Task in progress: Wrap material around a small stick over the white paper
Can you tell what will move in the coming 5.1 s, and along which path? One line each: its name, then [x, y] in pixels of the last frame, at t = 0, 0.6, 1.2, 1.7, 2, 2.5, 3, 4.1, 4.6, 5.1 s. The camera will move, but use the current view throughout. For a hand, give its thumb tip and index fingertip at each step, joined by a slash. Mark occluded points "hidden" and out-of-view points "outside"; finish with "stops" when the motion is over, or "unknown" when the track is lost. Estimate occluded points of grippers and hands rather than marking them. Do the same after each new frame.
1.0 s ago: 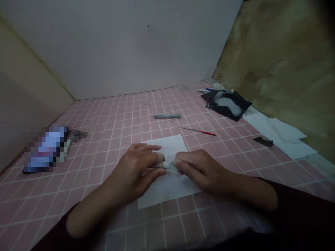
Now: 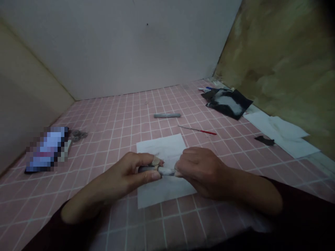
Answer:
gray wrapped stick: [165, 171] [172, 166] [169, 158] [171, 173] [169, 172] [169, 171] [169, 173] [172, 170] [169, 176] [166, 170]
small metal ring: [157, 169] [170, 166] [157, 160] [168, 171] [167, 172] [166, 170] [167, 173] [168, 170] [165, 177] [153, 167]
left hand: [161, 173]/[164, 176] [170, 172]/[168, 166] [162, 169]/[161, 165] [171, 179]/[160, 182] [172, 182]/[161, 181] [171, 177]/[162, 179] [172, 184]/[160, 183] [168, 176]/[160, 175] [172, 187]/[159, 190] [159, 171]/[154, 181]
right hand: [178, 172]/[186, 180] [174, 163]/[185, 177] [178, 153]/[191, 171] [168, 167]/[185, 184] [171, 175]/[181, 186] [170, 167]/[185, 183] [171, 176]/[182, 188] [171, 161]/[186, 179] [173, 178]/[177, 189] [178, 169]/[187, 180]

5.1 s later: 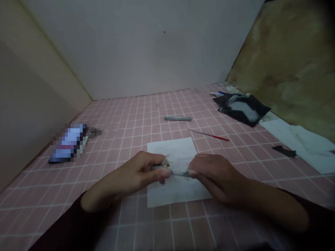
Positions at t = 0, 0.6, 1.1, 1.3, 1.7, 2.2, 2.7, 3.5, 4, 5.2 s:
gray wrapped stick: [178, 172] [184, 172] [179, 179] [182, 173] [180, 173] [178, 168] [182, 165] [181, 176] [180, 174] [182, 172]
small metal ring: [165, 168] [179, 171] [176, 178] [179, 173] [178, 172] [163, 166] [177, 165] [176, 175] [176, 174] [177, 172]
left hand: [172, 172]/[166, 181] [177, 174]/[176, 169] [183, 187]/[173, 189] [183, 180]/[177, 181] [179, 179]/[171, 182] [170, 172]/[166, 177] [174, 168]/[174, 166] [182, 185]/[169, 183] [181, 183]/[171, 180] [180, 177]/[173, 176]
right hand: [191, 172]/[199, 184] [186, 162]/[198, 180] [184, 180]/[189, 191] [181, 168]/[193, 186] [183, 172]/[194, 186] [194, 170]/[199, 180] [186, 155]/[197, 173] [187, 176]/[190, 187] [182, 176]/[188, 188] [182, 163]/[195, 182]

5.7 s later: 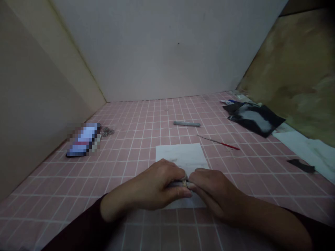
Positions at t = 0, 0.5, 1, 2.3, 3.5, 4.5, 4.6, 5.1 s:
gray wrapped stick: [188, 185] [193, 178] [187, 187] [190, 169] [192, 163] [185, 179] [186, 183] [189, 168]
small metal ring: [185, 183] [190, 177] [184, 185] [175, 165] [172, 161] [180, 176] [183, 182] [177, 166]
left hand: [193, 195]/[177, 194] [191, 183]/[182, 181] [191, 194]/[176, 194] [180, 171]/[177, 171] [177, 167]/[175, 167] [186, 185]/[175, 188] [191, 191]/[178, 191] [182, 174]/[179, 168]
right hand: [193, 187]/[197, 198] [193, 170]/[207, 189] [197, 188]/[199, 199] [202, 169]/[211, 184] [207, 164]/[215, 180] [196, 183]/[199, 192] [193, 185]/[197, 194] [202, 164]/[213, 182]

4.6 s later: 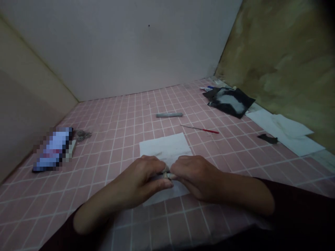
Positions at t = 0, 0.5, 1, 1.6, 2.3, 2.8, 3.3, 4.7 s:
gray wrapped stick: [169, 176] [170, 160] [172, 171] [171, 156] [174, 165] [170, 173] [175, 161] [171, 168]
small metal ring: [166, 175] [158, 161] [170, 171] [157, 158] [168, 166] [166, 172] [166, 164] [158, 165]
left hand: [173, 183]/[162, 185] [163, 168]/[161, 162] [175, 177]/[167, 178] [159, 163]/[157, 160] [167, 168]/[166, 165] [172, 180]/[164, 182] [164, 166]/[164, 163] [163, 169]/[160, 176]
right hand: [176, 177]/[180, 184] [182, 155]/[194, 170] [173, 168]/[185, 182] [183, 150]/[193, 166] [176, 156]/[188, 171] [175, 175]/[178, 181] [180, 153]/[193, 168] [181, 170]/[185, 178]

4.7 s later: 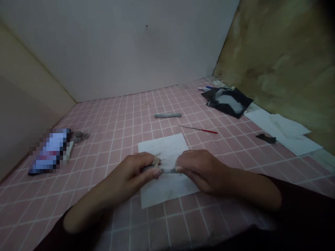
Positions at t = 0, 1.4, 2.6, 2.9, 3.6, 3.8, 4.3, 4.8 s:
gray wrapped stick: [169, 169] [172, 172] [175, 169] [176, 170] [168, 170] [170, 156] [174, 160] [169, 151]
small metal ring: [157, 167] [169, 172] [171, 171] [171, 171] [164, 170] [155, 159] [171, 160] [165, 151]
left hand: [161, 171]/[159, 177] [173, 178]/[167, 178] [174, 174]/[169, 177] [173, 173]/[172, 172] [169, 175]/[168, 175] [163, 165]/[162, 158] [173, 166]/[170, 159] [168, 155]/[165, 150]
right hand: [179, 171]/[184, 180] [171, 169]/[183, 184] [173, 163]/[184, 179] [174, 164]/[188, 181] [173, 171]/[177, 177] [178, 152]/[191, 167] [176, 154]/[187, 170] [173, 144]/[186, 159]

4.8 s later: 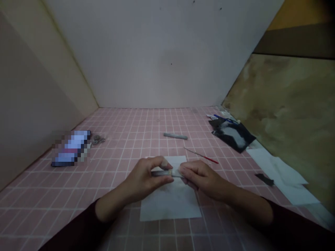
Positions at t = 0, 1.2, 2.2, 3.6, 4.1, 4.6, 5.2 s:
gray wrapped stick: [174, 174] [171, 183] [171, 183] [174, 171] [175, 179] [171, 189] [171, 176]
small metal ring: [171, 173] [168, 182] [168, 183] [161, 169] [171, 179] [168, 188] [162, 174]
left hand: [173, 177]/[170, 172] [170, 188]/[164, 187] [173, 189]/[162, 191] [164, 173]/[163, 171] [171, 182]/[170, 182] [169, 191]/[166, 191] [165, 179]/[163, 181]
right hand: [178, 169]/[187, 184] [174, 183]/[179, 192] [173, 185]/[178, 195] [184, 169]/[189, 181] [175, 174]/[182, 189] [176, 189]/[178, 195] [181, 175]/[186, 185]

